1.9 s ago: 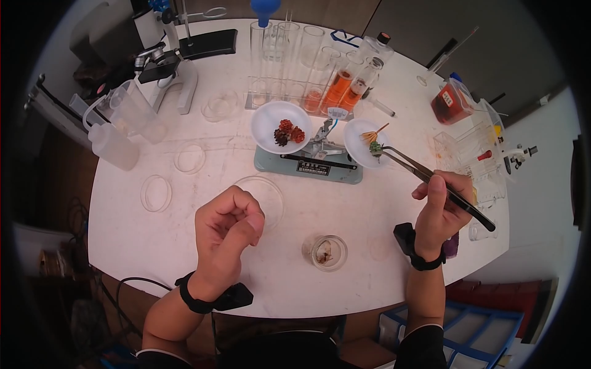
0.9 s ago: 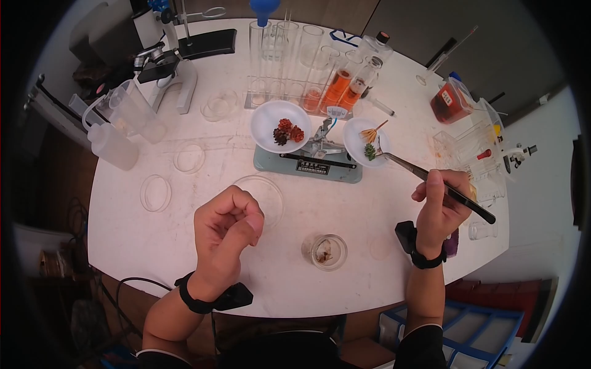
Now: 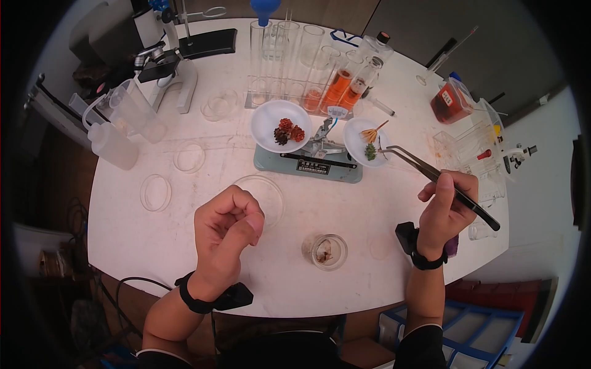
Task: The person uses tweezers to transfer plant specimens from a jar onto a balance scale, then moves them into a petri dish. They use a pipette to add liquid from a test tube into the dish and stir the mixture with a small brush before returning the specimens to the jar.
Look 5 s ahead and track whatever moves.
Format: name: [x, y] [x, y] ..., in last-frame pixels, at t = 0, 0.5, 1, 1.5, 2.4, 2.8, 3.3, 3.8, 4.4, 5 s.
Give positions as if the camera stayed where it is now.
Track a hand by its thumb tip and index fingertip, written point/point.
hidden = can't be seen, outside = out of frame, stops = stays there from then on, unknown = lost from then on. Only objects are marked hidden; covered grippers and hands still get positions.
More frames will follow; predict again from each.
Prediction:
metal tweezers: [443, 183] [442, 184] [436, 182] [436, 181] [414, 275] [393, 269] [380, 259] [384, 262] [394, 254] [410, 218]
left hand: [252, 219]/[251, 225] [252, 218]/[251, 224] [253, 218]/[249, 225] [253, 219]/[252, 226] [257, 209]/[254, 217] [261, 206]/[256, 215] [260, 206]/[253, 212] [260, 206]/[254, 215] [260, 207]/[255, 215] [254, 213]/[254, 218]
right hand: [445, 175]/[444, 178] [445, 178]/[444, 179] [430, 176]/[434, 175] [429, 173]/[432, 174] [391, 289]/[409, 268] [359, 268]/[371, 258] [350, 260]/[361, 249] [351, 260]/[362, 254] [359, 259]/[368, 245] [411, 216]/[409, 210]

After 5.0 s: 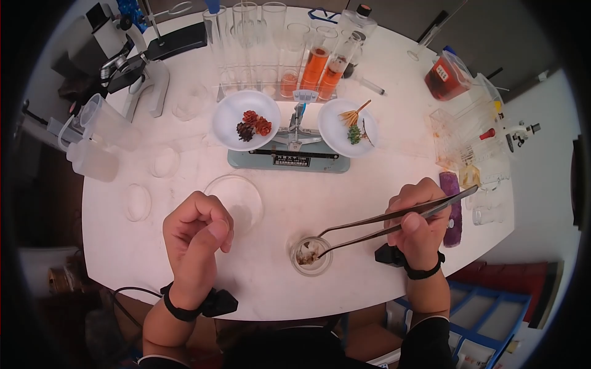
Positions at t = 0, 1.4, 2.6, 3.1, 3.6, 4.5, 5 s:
metal tweezers: [402, 219] [414, 113] [370, 147] [352, 149] [361, 155] [455, 128] [445, 128]
red-orange pine cone: [262, 126] [262, 126] [262, 126] [262, 124] [260, 120] [346, 121] [342, 136]
left hand: [217, 225]/[218, 229] [179, 190]/[186, 201] stops
right hand: [403, 217]/[400, 207] [411, 106]/[407, 92] [330, 150]/[348, 135] [316, 149]/[333, 141] [323, 152]/[337, 144] [431, 119]/[433, 126] [417, 121]/[422, 125]

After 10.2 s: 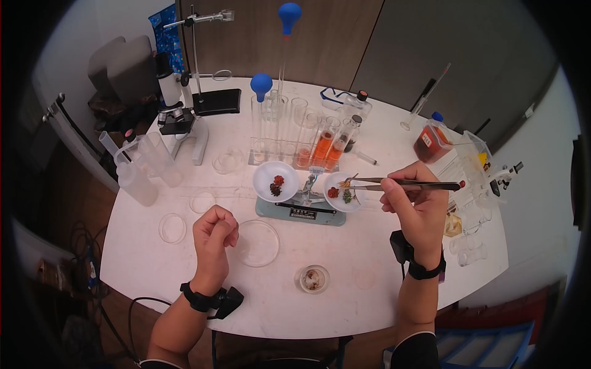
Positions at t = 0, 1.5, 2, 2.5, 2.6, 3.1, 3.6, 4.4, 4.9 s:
metal tweezers: [405, 184] [389, 185] [385, 185] [394, 185] [395, 185] [389, 183] [391, 184] [336, 177] [350, 171]
red-orange pine cone: [333, 193] [333, 193] [335, 192] [338, 186] [338, 185] [337, 188] [337, 187] [282, 184] [281, 186]
right hand: [386, 182]/[391, 184] [371, 184]/[377, 187] [368, 185]/[374, 186] [377, 182]/[381, 184] [378, 182]/[383, 182] [373, 182]/[378, 184] [375, 183]/[382, 184] [316, 177]/[322, 175] [331, 173]/[337, 167]

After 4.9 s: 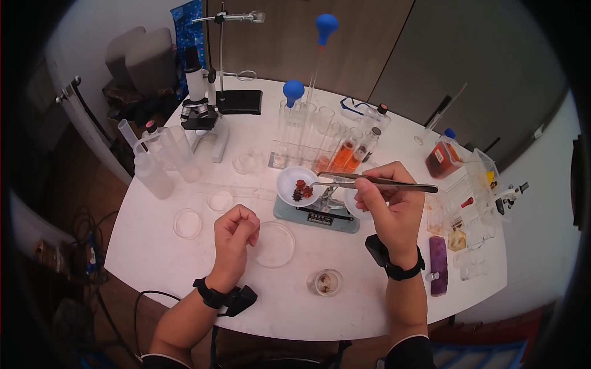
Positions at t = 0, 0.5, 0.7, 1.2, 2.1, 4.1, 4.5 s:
metal tweezers: [377, 183] [362, 186] [354, 186] [352, 186] [456, 173] [404, 185] [406, 186]
small red pine cone: [301, 184] [301, 184] [301, 184] [302, 183] [396, 153] [356, 199] [358, 200]
right hand: [359, 183]/[364, 178] [342, 187]/[347, 181] [336, 186]/[341, 181] [334, 184]/[338, 181] [463, 169]/[462, 168] [390, 184]/[394, 186] [392, 185]/[394, 190]

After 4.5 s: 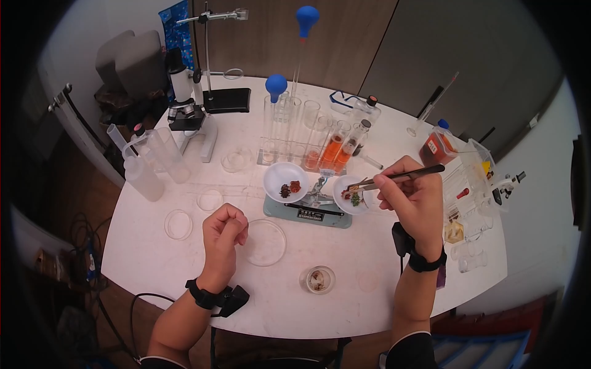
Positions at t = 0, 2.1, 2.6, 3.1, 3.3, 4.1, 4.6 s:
metal tweezers: [395, 178] [400, 181] [394, 182] [413, 176] [417, 173] [357, 184] [347, 187]
right hand: [380, 178]/[383, 182] [386, 181]/[390, 184] [376, 181]/[381, 187] [398, 172]/[401, 176] [405, 169]/[409, 168] [343, 188]/[345, 178] [334, 189]/[335, 184]

